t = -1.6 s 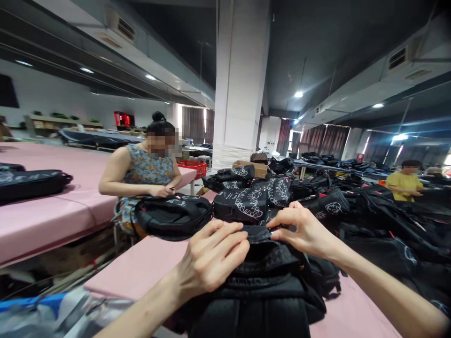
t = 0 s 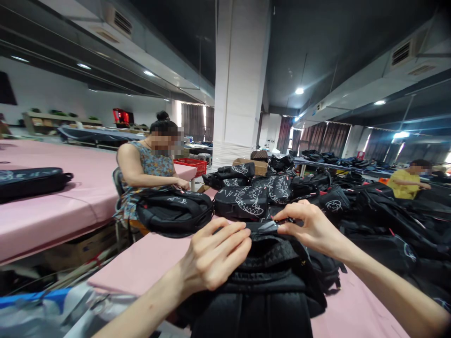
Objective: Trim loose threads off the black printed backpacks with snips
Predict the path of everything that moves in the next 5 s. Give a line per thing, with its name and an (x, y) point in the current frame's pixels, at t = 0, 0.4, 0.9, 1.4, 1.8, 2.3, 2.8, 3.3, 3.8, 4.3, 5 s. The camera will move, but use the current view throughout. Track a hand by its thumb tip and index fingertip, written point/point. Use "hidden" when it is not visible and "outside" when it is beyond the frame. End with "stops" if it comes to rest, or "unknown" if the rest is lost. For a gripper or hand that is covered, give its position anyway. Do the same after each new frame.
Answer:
black printed backpack: (255, 288) (255, 289) (254, 291) (254, 295) (256, 293) (254, 291) (252, 285) (246, 288) (248, 286) (263, 278) (252, 274)
thread snips: (275, 224) (279, 224) (274, 231) (278, 238) (280, 235) (270, 237) (279, 243) (267, 257) (294, 266) (301, 272) (311, 258)
left hand: (244, 245)/(251, 245) (245, 245)/(252, 245) (254, 242)/(254, 241) (257, 237)/(255, 246) (253, 231)/(252, 238) (256, 231)/(255, 236) (232, 219)/(238, 229) (228, 246)/(231, 245) (229, 232)/(232, 233) (234, 226)/(231, 221) (238, 215)/(240, 214)
right hand: (275, 228)/(273, 224) (280, 226)/(278, 223) (275, 232)/(273, 231) (274, 240)/(273, 240) (285, 233)/(281, 228) (276, 236)/(274, 240) (274, 247)/(270, 244) (277, 238)/(271, 241) (289, 246)/(286, 243) (295, 247)/(290, 246) (301, 227)/(294, 227)

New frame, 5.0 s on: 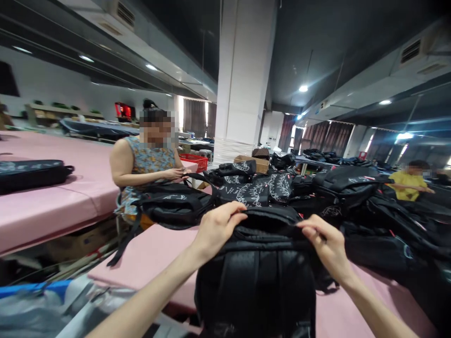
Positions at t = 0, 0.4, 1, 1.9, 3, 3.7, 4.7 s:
black printed backpack: (256, 277) (263, 273) (266, 279) (256, 275) (268, 286) (285, 319) (247, 325)
thread snips: (318, 261) (322, 254) (328, 270) (324, 258) (326, 293) outside (265, 314)
left hand: (242, 214)/(244, 214) (266, 228)/(266, 220) (278, 210)/(263, 215) (237, 219)/(230, 221) (242, 302)/(250, 298) (262, 300)/(268, 285) (232, 337)/(235, 329)
right hand: (307, 229)/(299, 229) (309, 250)/(304, 238) (314, 256)/(306, 247) (309, 249)/(303, 238) (303, 303)/(304, 306) outside/(348, 331) (263, 308)/(258, 303)

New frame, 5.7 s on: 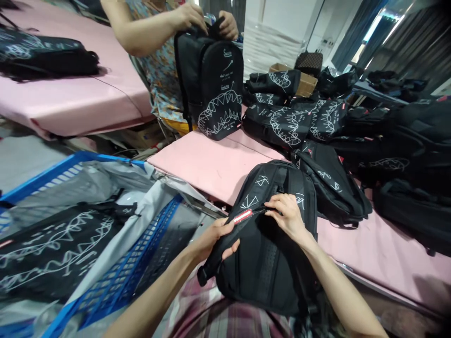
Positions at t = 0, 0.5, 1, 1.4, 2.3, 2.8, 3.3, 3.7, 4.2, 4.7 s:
black printed backpack: (268, 237) (263, 235) (262, 238) (260, 242) (268, 240) (268, 240) (269, 238) (268, 238) (263, 241) (262, 240)
thread snips: (264, 209) (258, 208) (256, 209) (252, 214) (285, 232) (287, 234) (289, 233) (286, 225) (267, 209) (266, 209)
left hand: (237, 220)/(239, 234) (235, 219)/(239, 230) (235, 221)/(240, 230) (242, 234)/(242, 243) (267, 244)/(266, 236) (271, 243)/(269, 239) (268, 243)/(267, 241) (260, 244)/(260, 244) (236, 240)/(237, 242) (236, 239)/(236, 242)
right hand: (265, 211)/(265, 206) (259, 211)/(257, 205) (257, 213)/(253, 207) (254, 220)/(250, 213) (283, 232)/(281, 227) (285, 231)/(282, 228) (283, 231)/(279, 227) (281, 224)/(278, 222) (267, 212)/(264, 209) (264, 211)/(261, 207)

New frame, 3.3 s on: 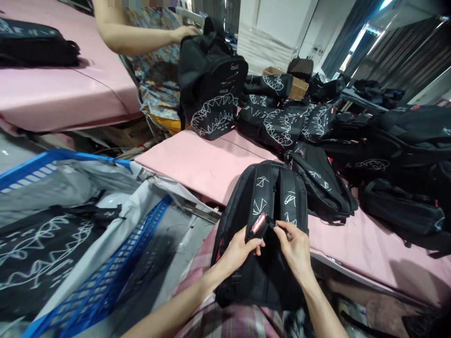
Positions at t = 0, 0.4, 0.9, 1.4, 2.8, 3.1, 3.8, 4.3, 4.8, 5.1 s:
black printed backpack: (263, 235) (262, 234) (258, 237) (257, 236) (255, 240) (255, 240) (256, 239) (255, 237) stops
thread snips: (282, 229) (280, 221) (261, 207) (260, 206) (250, 215) (250, 216) (254, 216) (264, 210) (253, 231) (261, 240)
left hand: (263, 239)/(262, 237) (254, 241)/(255, 240) (231, 237)/(232, 239) (231, 236)/(232, 239) (236, 242)/(238, 243) (237, 242)/(240, 243) (240, 242)/(240, 242) (240, 242)/(241, 244) (243, 242)/(248, 242) (243, 242)/(247, 243)
right hand: (277, 227)/(273, 224) (274, 221)/(271, 219) (261, 209)/(258, 206) (259, 208)/(255, 205) (252, 217)/(249, 214) (252, 219)/(248, 217) (256, 220)/(252, 217) (256, 213)/(256, 211) (248, 234)/(247, 240) (250, 242)/(248, 246)

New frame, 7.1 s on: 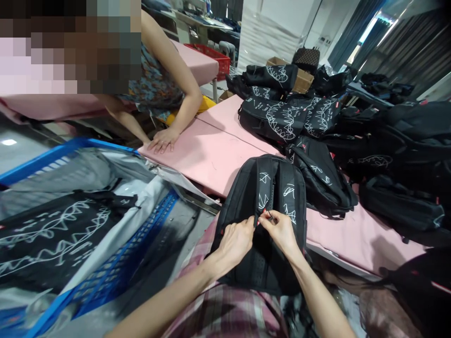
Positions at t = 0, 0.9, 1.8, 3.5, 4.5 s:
thread snips: (271, 219) (271, 216) (256, 228) (271, 212) (274, 221)
left hand: (251, 229)/(253, 226) (251, 230)/(253, 227) (249, 230)/(252, 232) (248, 222)/(249, 213) (255, 220)/(255, 222)
right hand: (260, 217)/(259, 219) (267, 215)/(263, 218) (266, 228)/(257, 225) (260, 206)/(267, 211) (260, 224)/(261, 225)

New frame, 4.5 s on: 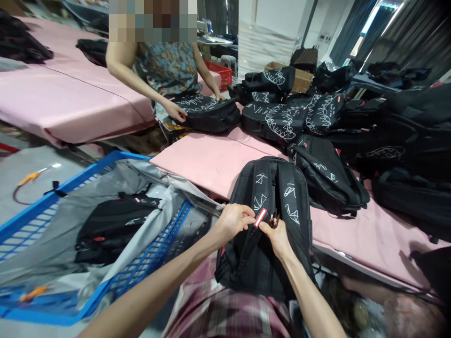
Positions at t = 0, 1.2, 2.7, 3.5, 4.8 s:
thread snips: (273, 221) (276, 222) (272, 224) (274, 224) (260, 225)
left hand: (254, 220)/(255, 222) (256, 219)/(259, 223) (253, 223)/(250, 224) (257, 224)/(257, 226) (244, 238)/(249, 234)

